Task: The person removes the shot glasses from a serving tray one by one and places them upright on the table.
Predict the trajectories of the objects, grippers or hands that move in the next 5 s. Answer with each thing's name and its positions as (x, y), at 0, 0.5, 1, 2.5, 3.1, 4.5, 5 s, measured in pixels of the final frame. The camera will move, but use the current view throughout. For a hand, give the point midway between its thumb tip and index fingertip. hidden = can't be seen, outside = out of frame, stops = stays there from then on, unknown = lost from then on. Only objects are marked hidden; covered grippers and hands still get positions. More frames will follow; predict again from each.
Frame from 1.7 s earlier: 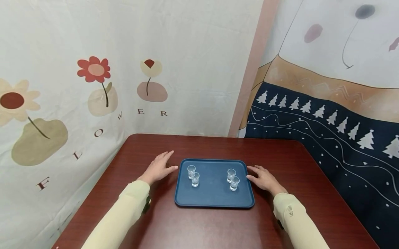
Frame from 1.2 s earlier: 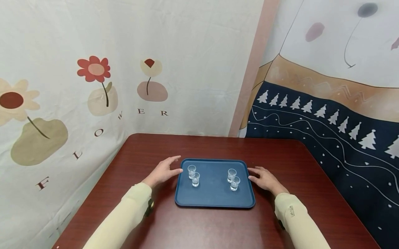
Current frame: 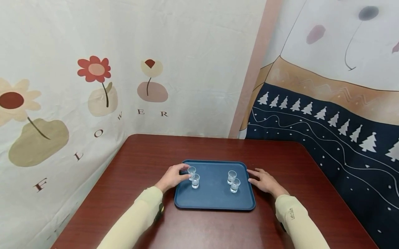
clear shot glass: (192, 172) (192, 172) (190, 170) (168, 153) stops
left hand: (185, 172) (186, 173) (184, 170) (161, 152) (161, 154) (158, 149) (166, 154)

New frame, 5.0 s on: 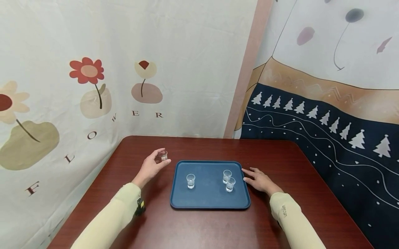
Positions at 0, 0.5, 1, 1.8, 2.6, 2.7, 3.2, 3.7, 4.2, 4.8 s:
clear shot glass: (191, 181) (191, 181) (191, 181) (191, 181) (179, 170) (178, 170) (166, 166) (159, 165) stops
left hand: (161, 155) (171, 165) (180, 175) (186, 181) (174, 171) (173, 170) (161, 166) (153, 163) stops

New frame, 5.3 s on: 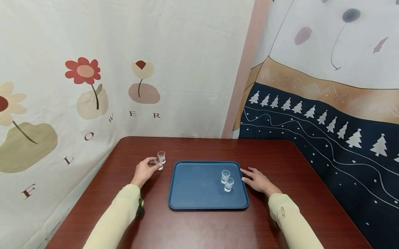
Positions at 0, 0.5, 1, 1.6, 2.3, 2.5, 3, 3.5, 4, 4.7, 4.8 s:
clear shot glass: (225, 176) (225, 176) (225, 176) (225, 176) (225, 176) (225, 176) (225, 176) (226, 176) (225, 175) (217, 171) (214, 170)
left hand: (152, 162) (150, 154) (158, 148) (181, 149) (202, 162) (207, 166) (215, 173) (220, 176) (220, 176) (212, 171) (209, 170)

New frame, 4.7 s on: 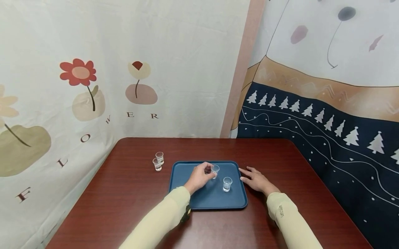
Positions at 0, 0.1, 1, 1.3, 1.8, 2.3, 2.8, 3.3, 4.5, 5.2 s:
clear shot glass: (215, 172) (213, 170) (182, 164) (172, 166) (161, 169) (156, 171) (155, 171) (154, 171) hidden (154, 171)
left hand: (210, 172) (207, 170) (177, 165) (167, 166) (156, 169) (149, 170) (148, 171) (148, 170) (163, 151) (187, 157)

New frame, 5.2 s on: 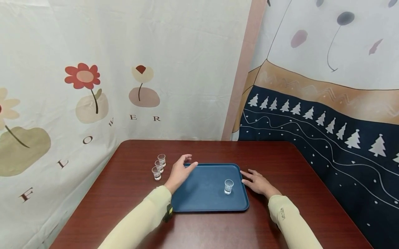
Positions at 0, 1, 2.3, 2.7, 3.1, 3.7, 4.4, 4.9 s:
clear shot glass: (228, 187) (228, 187) (229, 187) (226, 185) (217, 179) (198, 173) (172, 175) (157, 179)
left hand: (189, 159) (209, 173) (224, 187) (221, 185) (212, 179) (193, 172) (167, 175) (152, 178)

